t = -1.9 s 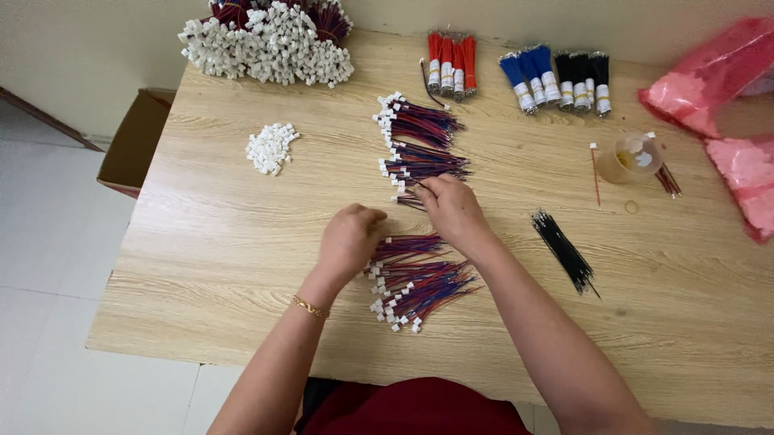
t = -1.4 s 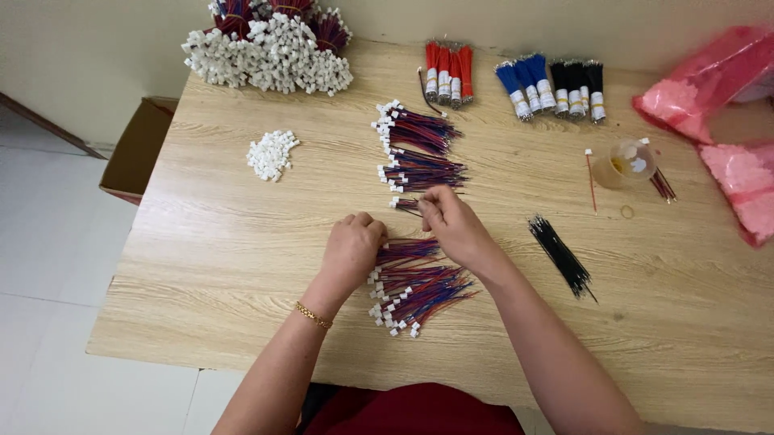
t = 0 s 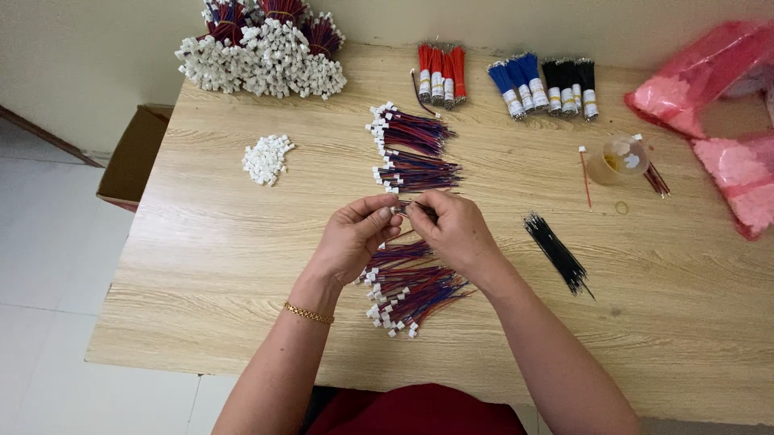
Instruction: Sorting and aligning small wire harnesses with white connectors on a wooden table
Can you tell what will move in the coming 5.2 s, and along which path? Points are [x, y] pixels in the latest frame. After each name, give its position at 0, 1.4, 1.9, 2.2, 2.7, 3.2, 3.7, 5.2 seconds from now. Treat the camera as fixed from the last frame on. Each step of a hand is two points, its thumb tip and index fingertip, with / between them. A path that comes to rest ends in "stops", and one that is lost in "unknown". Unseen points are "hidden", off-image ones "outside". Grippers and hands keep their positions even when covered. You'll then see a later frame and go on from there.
wire harness with white connector: hidden [400, 237] [403, 244] [406, 228] [407, 219] [408, 219] [409, 220] [399, 208]
left hand: [388, 212]/[395, 201] [385, 250]/[384, 243] [388, 255]/[389, 248] [389, 237]/[396, 227] [391, 215]/[393, 203] [390, 216]/[394, 206] [393, 217]/[396, 208] [362, 215]/[361, 214]

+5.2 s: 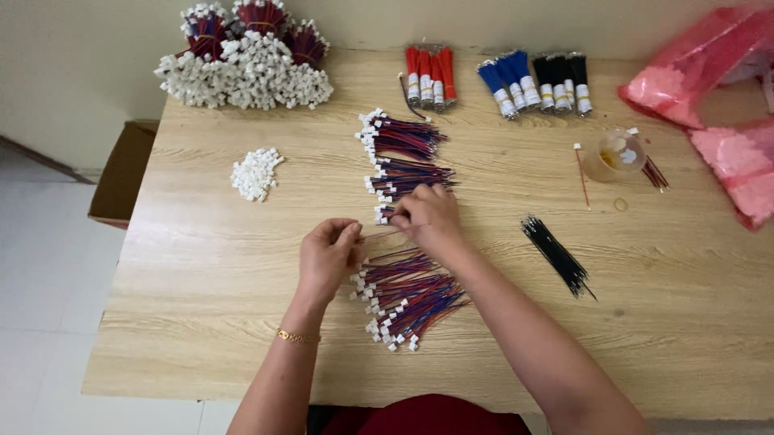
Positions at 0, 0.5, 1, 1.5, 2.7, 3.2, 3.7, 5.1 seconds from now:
bunch of black wires: [554, 254] [554, 254] [547, 245] [580, 217] [506, 209] [434, 231] [433, 231] [422, 227]
wire harness with white connector: [383, 233] [392, 245] [398, 246] [394, 250] [394, 251] [413, 249] [417, 238] [405, 233]
left hand: [358, 226]/[357, 224] [365, 241]/[366, 230] [368, 244]/[374, 229] [372, 244]/[377, 229] [376, 240]/[380, 226] [406, 236]/[405, 216] [402, 231]/[406, 223] [387, 232]/[385, 212]
right hand: [397, 218]/[400, 216] [447, 192]/[449, 182] [537, 247]/[549, 242] [571, 222]/[573, 220] [497, 210]/[486, 202] [436, 236]/[430, 242] [422, 238]/[420, 242] [406, 230]/[413, 230]

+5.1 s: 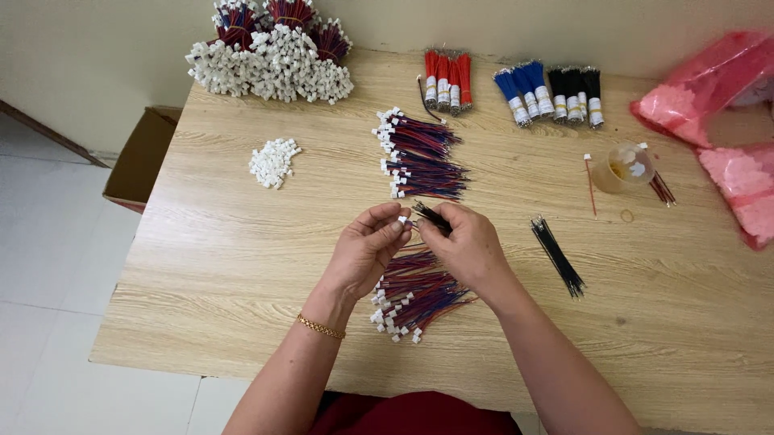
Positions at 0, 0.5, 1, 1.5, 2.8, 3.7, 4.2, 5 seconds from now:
wire harness with white connector: [416, 227] [416, 227] [417, 225] [416, 222] [408, 222] [412, 223] [409, 224] [401, 207]
left hand: [399, 225]/[398, 207] [398, 225]/[397, 207] [402, 223]/[400, 206] [399, 217]/[398, 199] [392, 221]/[397, 211] [395, 219]/[400, 213] [396, 219]/[400, 213] [372, 265]/[371, 258]

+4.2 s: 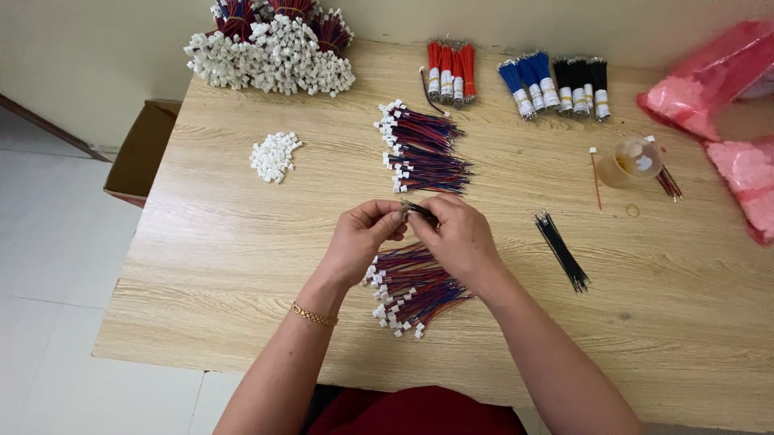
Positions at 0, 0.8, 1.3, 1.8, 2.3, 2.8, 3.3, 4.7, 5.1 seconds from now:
wire harness with white connector: [412, 219] [407, 201] stops
wire harness with white connector: hidden [385, 256] [401, 239] [416, 219] [415, 215] [411, 213] [412, 216] [415, 220] [418, 220]
left hand: [399, 214]/[402, 208] [375, 260]/[373, 253] [388, 231]/[390, 227] [405, 219]/[407, 209] [398, 210]/[402, 200] [397, 213]/[398, 199] [398, 215]/[398, 198] [402, 218]/[405, 211] [408, 219]/[410, 213]

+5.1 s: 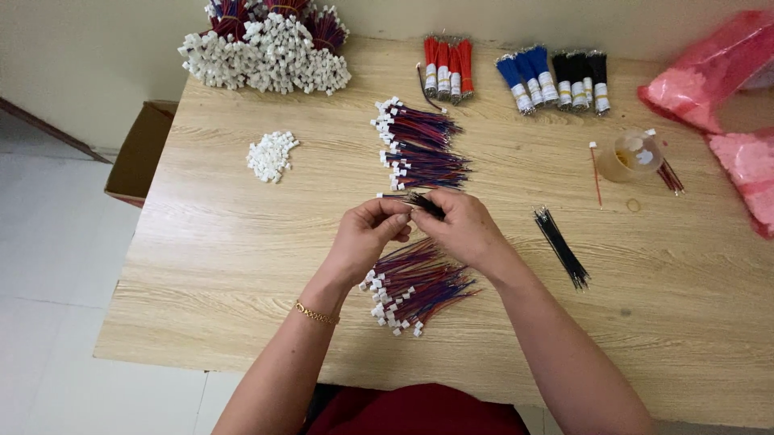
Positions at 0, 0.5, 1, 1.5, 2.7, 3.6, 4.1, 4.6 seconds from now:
bunch of black wires: [429, 207] [442, 185] [432, 240] [428, 197] [432, 210] [427, 210] [443, 189] [424, 211]
wire harness with white connector: [414, 217] [412, 213] [412, 213] [405, 197] hidden hidden hidden hidden
wire harness with white connector: hidden hidden [396, 263] [415, 252] [410, 218] [412, 218] [404, 207] [404, 207]
left hand: [404, 217]/[406, 210] [382, 233]/[384, 215] [382, 263]/[379, 257] [388, 260]/[393, 249] [396, 214]/[401, 205] [400, 216]/[405, 204] [377, 255]/[382, 239] [393, 245]/[394, 239]
right hand: [416, 215]/[418, 213] [431, 188]/[432, 193] [424, 255]/[430, 257] [418, 207]/[421, 198] [413, 218]/[412, 213] [412, 210]/[414, 209] [436, 194]/[436, 198] [418, 219]/[417, 221]

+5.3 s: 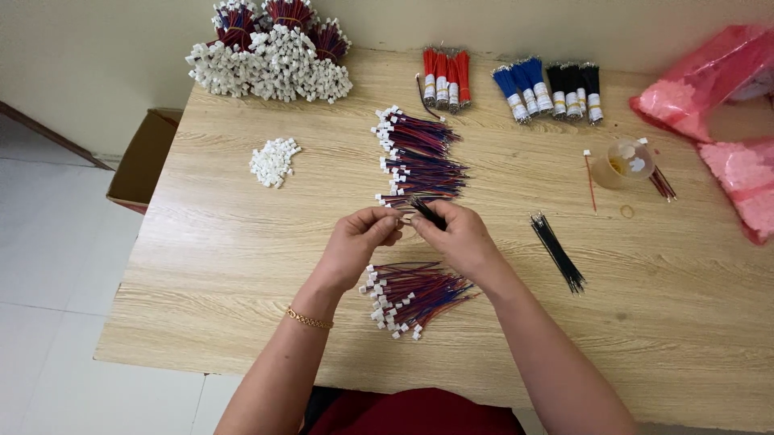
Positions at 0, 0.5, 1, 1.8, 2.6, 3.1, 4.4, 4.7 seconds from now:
bunch of black wires: [431, 215] [427, 216] [421, 220] [446, 199] [425, 207] [422, 224] [425, 217] [424, 218]
wire harness with white connector: [411, 222] [411, 223] [409, 226] [426, 234] [412, 216] hidden hidden hidden
wire harness with white connector: hidden hidden hidden [400, 259] [408, 239] [411, 230] stops
left hand: [394, 219]/[399, 213] [392, 214]/[400, 211] [396, 220]/[401, 216] [372, 269]/[373, 263] [387, 234]/[393, 227] [401, 223]/[401, 220] [393, 224]/[400, 217] [391, 222]/[399, 216]
right hand: [413, 223]/[412, 218] [410, 223]/[413, 217] [404, 223]/[407, 219] [438, 199]/[432, 211] [419, 216]/[416, 214] [410, 225]/[409, 231] [415, 229]/[422, 221] [413, 226]/[420, 220]

